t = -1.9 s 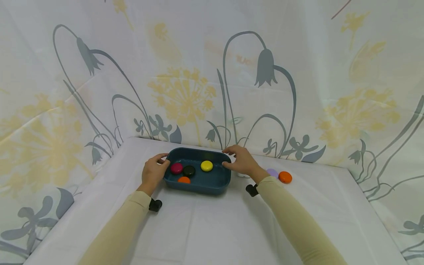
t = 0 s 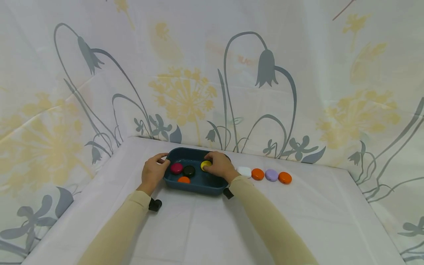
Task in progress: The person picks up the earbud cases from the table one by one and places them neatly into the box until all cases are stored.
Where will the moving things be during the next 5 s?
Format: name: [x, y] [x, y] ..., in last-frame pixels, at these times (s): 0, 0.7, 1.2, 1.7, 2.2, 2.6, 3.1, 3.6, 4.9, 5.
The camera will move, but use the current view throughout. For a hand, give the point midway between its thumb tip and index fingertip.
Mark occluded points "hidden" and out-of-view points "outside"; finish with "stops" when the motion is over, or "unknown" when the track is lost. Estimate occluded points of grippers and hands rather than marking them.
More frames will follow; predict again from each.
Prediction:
yellow round earbud case: [206, 166] [206, 166] [206, 166] [206, 167] [206, 166] [206, 166] [204, 162] [207, 159] [224, 159] [226, 159]
right hand: [206, 162] [207, 164] [208, 166] [206, 167] [207, 166] [206, 167] [204, 164] [207, 161] [225, 160] [227, 161]

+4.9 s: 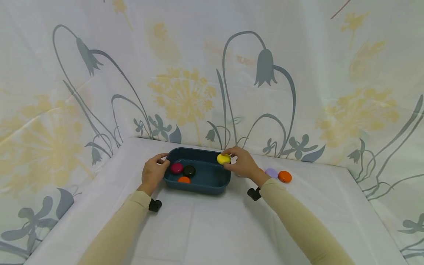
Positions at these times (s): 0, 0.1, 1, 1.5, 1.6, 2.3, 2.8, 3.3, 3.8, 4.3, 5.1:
yellow round earbud case: [224, 158] [225, 159] [241, 171] [244, 178] [245, 179] stops
right hand: [224, 160] [226, 160] [242, 172] [245, 179] [245, 180] [246, 182] [247, 183] [245, 181] [243, 177] [240, 173] [225, 170]

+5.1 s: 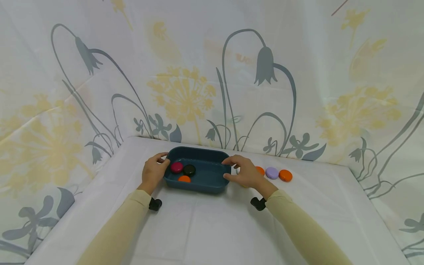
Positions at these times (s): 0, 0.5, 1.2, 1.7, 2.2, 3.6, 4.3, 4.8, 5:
right hand: [225, 169] [213, 169] [201, 170] [196, 173] [191, 173] [186, 178] stops

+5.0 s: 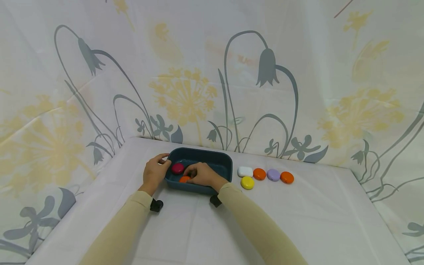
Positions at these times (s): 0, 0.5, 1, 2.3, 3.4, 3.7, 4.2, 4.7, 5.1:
orange round earbud case: [185, 180] [185, 180] [188, 177] [203, 172] [218, 170] [222, 169] [232, 167] [243, 169] [251, 173]
right hand: [187, 179] [187, 179] [190, 174] [205, 170] [219, 167] [223, 166] [234, 164] [244, 167] [252, 170]

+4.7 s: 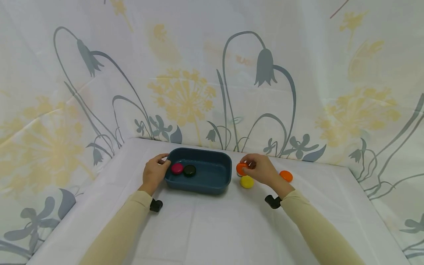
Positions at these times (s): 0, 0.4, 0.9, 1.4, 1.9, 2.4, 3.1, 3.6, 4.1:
orange round earbud case: [242, 169] [250, 173] [257, 176] [260, 181] [260, 181] [260, 181] [260, 184] stops
right hand: [243, 166] [251, 170] [257, 174] [260, 178] [260, 178] [262, 177] [262, 179] [260, 177] [254, 172]

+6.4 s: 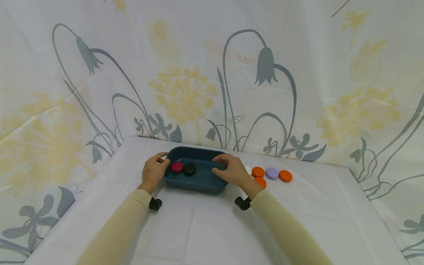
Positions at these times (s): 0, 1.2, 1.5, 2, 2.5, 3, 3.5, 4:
right hand: [215, 165] [197, 165] [194, 165] [189, 165] [186, 165] [187, 167] stops

